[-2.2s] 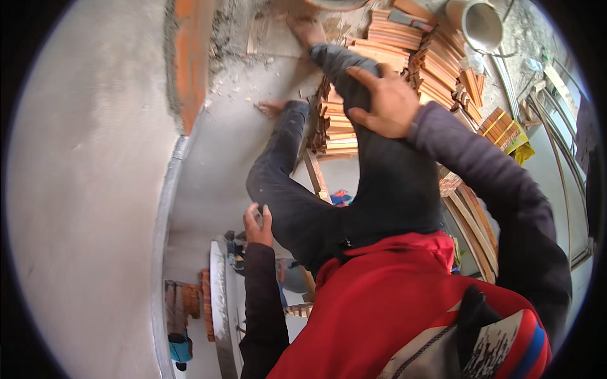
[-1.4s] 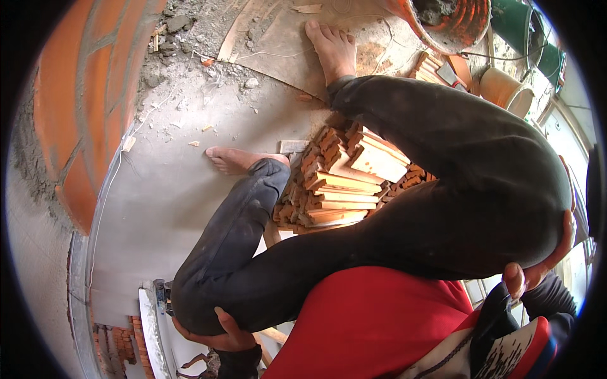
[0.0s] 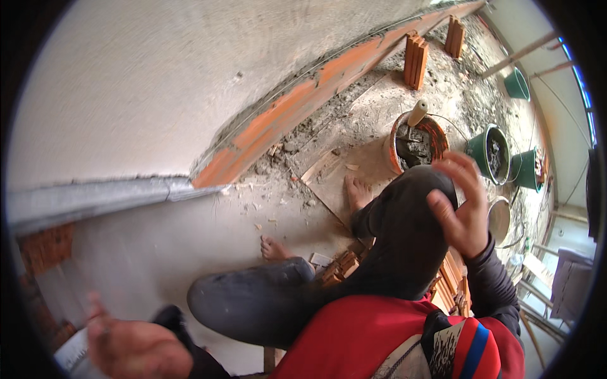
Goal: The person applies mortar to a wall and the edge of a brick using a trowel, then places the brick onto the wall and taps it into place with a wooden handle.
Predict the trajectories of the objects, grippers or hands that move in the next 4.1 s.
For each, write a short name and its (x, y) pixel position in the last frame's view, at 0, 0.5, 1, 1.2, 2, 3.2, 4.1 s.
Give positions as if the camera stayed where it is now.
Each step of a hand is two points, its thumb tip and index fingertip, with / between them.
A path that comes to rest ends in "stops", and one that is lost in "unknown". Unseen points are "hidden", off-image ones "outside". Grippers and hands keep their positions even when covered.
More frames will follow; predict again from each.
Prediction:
left hand: (139, 351)/(97, 325) outside (279, 217)/(271, 216) (273, 227)/(269, 230) (268, 235)/(270, 240) outside (231, 308)/(200, 288)
right hand: (430, 198)/(440, 162) (318, 190)/(317, 168) (302, 202)/(303, 189) (331, 189)/(330, 174) (442, 143)/(436, 127) (536, 127)/(513, 109) (430, 73)/(434, 68)

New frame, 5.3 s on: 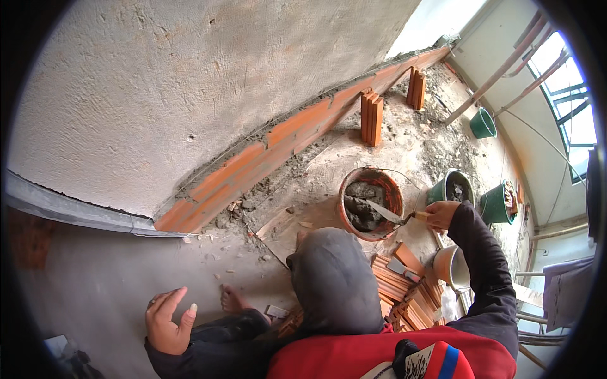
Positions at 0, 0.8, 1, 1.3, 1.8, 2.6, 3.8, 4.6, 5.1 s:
metal trowel with wooden handle: (393, 217) (395, 193) (388, 211) (379, 217) (389, 204) (385, 209) (226, 201) (230, 215) (232, 207)
left hand: (195, 308)/(182, 290) (193, 304)/(179, 285) (192, 304)/(178, 285) (194, 303)/(179, 283) (193, 304)/(178, 284) (199, 303)/(186, 284) (249, 319)/(238, 315) (244, 320)/(233, 308) (241, 320)/(230, 307)
right hand: (425, 222)/(428, 224) (409, 205)/(411, 204) (401, 218)/(407, 219) (393, 211)/(403, 212) (398, 208)/(408, 204) (405, 224)/(412, 224) (241, 188)/(251, 191) (260, 210)/(261, 203) (264, 205)/(271, 206)

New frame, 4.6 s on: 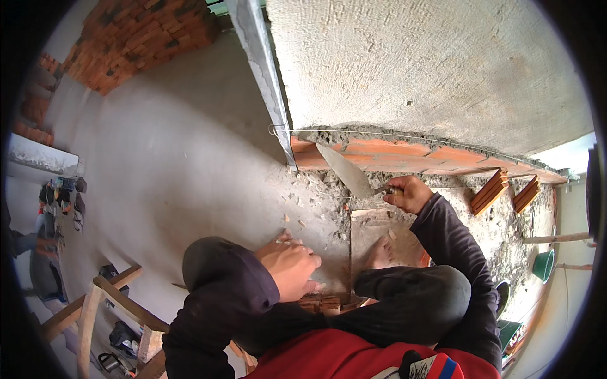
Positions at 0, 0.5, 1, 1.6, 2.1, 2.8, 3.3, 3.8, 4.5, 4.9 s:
metal trowel with wooden handle: (358, 185) (372, 182) (387, 164) (346, 177) (367, 174) (358, 168) (342, 179) (348, 172) (416, 195) (466, 263)
left hand: (315, 285)/(309, 267) (313, 285)/(308, 265) (313, 285)/(308, 265) (316, 293)/(312, 269) (312, 295)/(308, 271) (312, 309)/(313, 276) (313, 315)/(316, 279) (313, 314)/(315, 278) (299, 309)/(299, 271) (300, 293)/(300, 259)
right hand: (387, 202)/(389, 196) (400, 203)/(402, 207) (406, 195)/(414, 189) (371, 196)/(380, 208) (391, 206)/(397, 196) (367, 208)/(371, 201) (355, 213)/(355, 214) (354, 207)/(360, 202) (422, 235)/(426, 231) (472, 283)/(473, 284)

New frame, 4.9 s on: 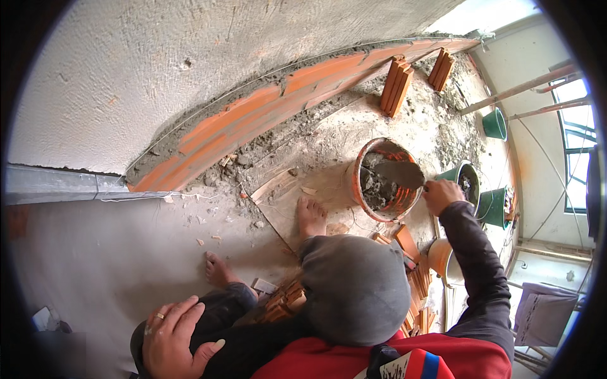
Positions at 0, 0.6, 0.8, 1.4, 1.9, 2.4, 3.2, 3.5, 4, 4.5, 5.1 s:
metal trowel with wooden handle: (408, 175) (391, 203) (396, 198) (320, 177) (265, 169) (259, 163) (266, 146) (267, 147) (248, 142) (316, 161) (308, 194)
left hand: (217, 342)/(197, 308) (218, 337)/(193, 303) (218, 337)/(194, 302) (220, 336)/(195, 301) (224, 340)/(198, 304) (233, 345)/(206, 306) (231, 343)/(204, 306) (232, 341)/(206, 305) (235, 343)/(209, 304) (232, 345)/(204, 306) (229, 346)/(202, 307)
right hand: (427, 193)/(430, 192) (409, 217)/(411, 212) (416, 220)/(420, 218) (377, 192)/(377, 180) (309, 166)/(311, 160) (276, 192)/(279, 180) (286, 181)/(289, 178) (276, 171)/(279, 162) (277, 176)/(281, 174) (336, 189)/(339, 196) (331, 200)/(330, 210)

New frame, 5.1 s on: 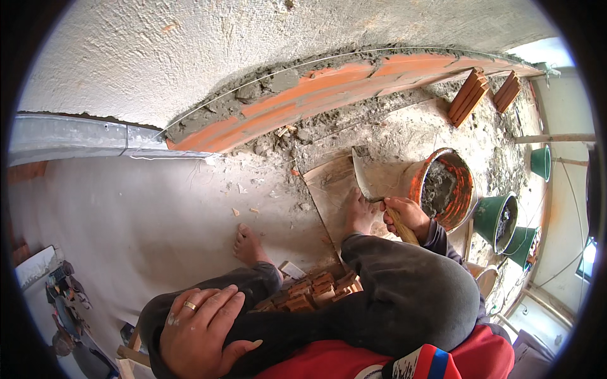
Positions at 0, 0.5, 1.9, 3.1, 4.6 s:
metal trowel with wooden handle: (365, 188) (374, 183) hidden (413, 196) (461, 198)
left hand: (259, 346)/(237, 300) (261, 344)/(236, 297) (253, 329)/(227, 284) (250, 327)/(228, 284) (250, 337)/(226, 290)
right hand: (387, 199)/(383, 210) (386, 204)/(383, 210) (385, 209)/(382, 212) (425, 228)/(418, 237) (471, 211)/(477, 211)

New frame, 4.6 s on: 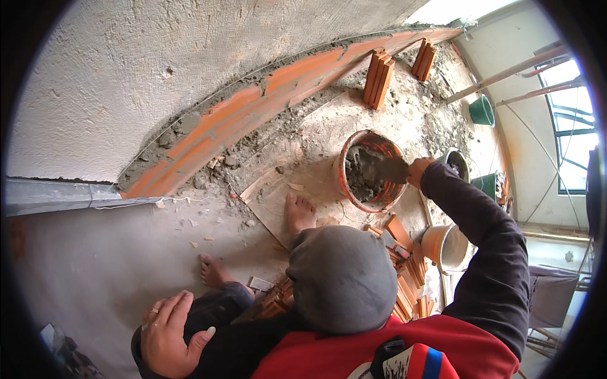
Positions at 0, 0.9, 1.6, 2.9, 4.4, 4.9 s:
metal trowel with wooden handle: (394, 171) (390, 172) (383, 190) (195, 174) (187, 174) (205, 174)
left hand: (214, 334)/(186, 299) (213, 324)/(185, 292) (214, 324)/(188, 292) (235, 328)/(212, 302) (234, 329)/(209, 297) (233, 334)/(208, 299)
right hand: (407, 179)/(415, 176) (407, 180)/(415, 178) (404, 205)/(407, 198) (228, 161)/(240, 149) (219, 202)/(219, 189) (238, 202)/(239, 193)

